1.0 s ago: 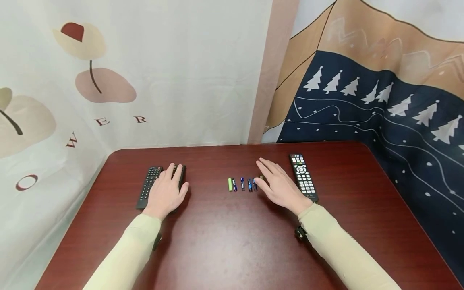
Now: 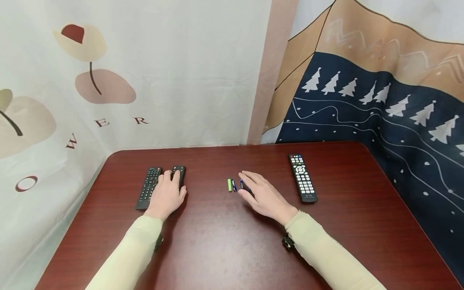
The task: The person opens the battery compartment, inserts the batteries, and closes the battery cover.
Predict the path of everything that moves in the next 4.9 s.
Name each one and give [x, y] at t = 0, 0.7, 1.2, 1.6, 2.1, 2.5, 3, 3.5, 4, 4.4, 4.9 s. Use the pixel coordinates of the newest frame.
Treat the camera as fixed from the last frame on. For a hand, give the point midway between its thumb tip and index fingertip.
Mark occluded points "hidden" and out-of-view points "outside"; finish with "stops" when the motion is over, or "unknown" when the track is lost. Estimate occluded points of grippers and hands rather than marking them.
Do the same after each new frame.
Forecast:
long black remote control: [178, 182] [177, 187] [180, 186] [183, 185] [187, 183] [192, 183] [199, 181] [204, 180] [207, 175] stops
black battery cover: hidden hidden hidden hidden hidden hidden hidden [207, 198] [212, 193] [213, 190] [214, 189]
left hand: [173, 179] [171, 179] [172, 176] [176, 175] [180, 173] [187, 170] [193, 166] [197, 164] [199, 160] [198, 158] [196, 156]
right hand: [233, 183] [230, 184] [229, 184] [229, 183] [229, 183] [228, 182] [224, 186] [215, 191] [209, 189] [207, 194] [208, 194]

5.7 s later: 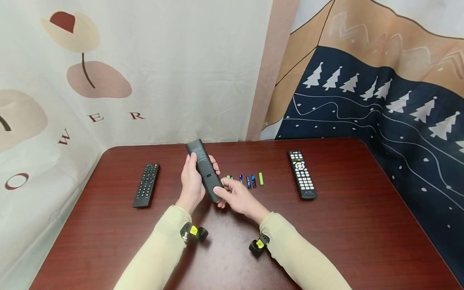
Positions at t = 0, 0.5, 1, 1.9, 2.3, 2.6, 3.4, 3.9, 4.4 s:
black battery cover: [215, 187] [214, 187] [215, 187] [218, 187] [218, 189] [223, 187] [251, 180] [260, 183] [268, 182]
right hand: [208, 191] [208, 192] [207, 190] [210, 190] [211, 191] [217, 188] [244, 182] [253, 182] [261, 182]

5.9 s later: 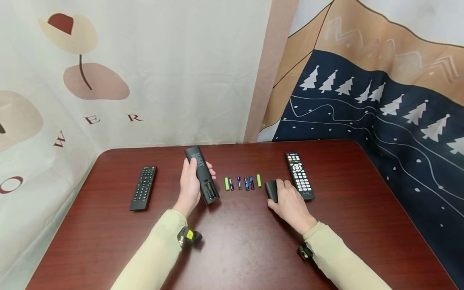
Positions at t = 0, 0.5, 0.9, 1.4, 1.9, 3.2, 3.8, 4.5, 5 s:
right hand: [267, 191] [268, 192] [268, 194] [268, 195] [266, 192] [254, 182] stops

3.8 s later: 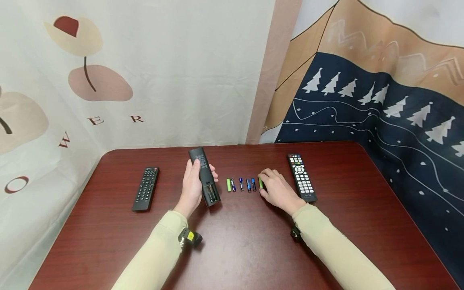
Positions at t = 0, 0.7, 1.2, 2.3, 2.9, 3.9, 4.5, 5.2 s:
green battery: [261, 183] [261, 183] [263, 184] [263, 186] [261, 188] [254, 193] [250, 195] [248, 196]
right hand: [253, 183] [254, 184] [255, 184] [255, 186] [253, 189] [246, 193] [242, 195] [239, 197]

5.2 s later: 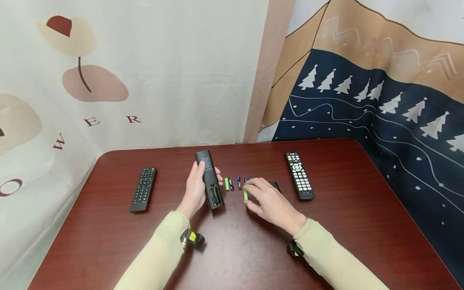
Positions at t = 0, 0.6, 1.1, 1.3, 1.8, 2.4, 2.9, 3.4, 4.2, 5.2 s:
green battery: [246, 195] [241, 196] [238, 199] [237, 199] [233, 201] [227, 203] [225, 203] [222, 203] [222, 200] [223, 197]
left hand: [199, 159] [196, 161] [199, 160] [200, 161] [201, 160] [204, 161] [205, 160] [206, 160] stops
right hand: [237, 195] [232, 197] [229, 199] [228, 199] [224, 201] [219, 203] stops

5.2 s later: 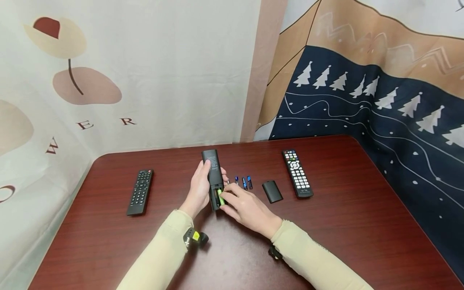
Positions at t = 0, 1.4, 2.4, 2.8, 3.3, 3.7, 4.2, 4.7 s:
right hand: [213, 203] [213, 200] [213, 199] [213, 198] [212, 199] [213, 199] [215, 195] [217, 194]

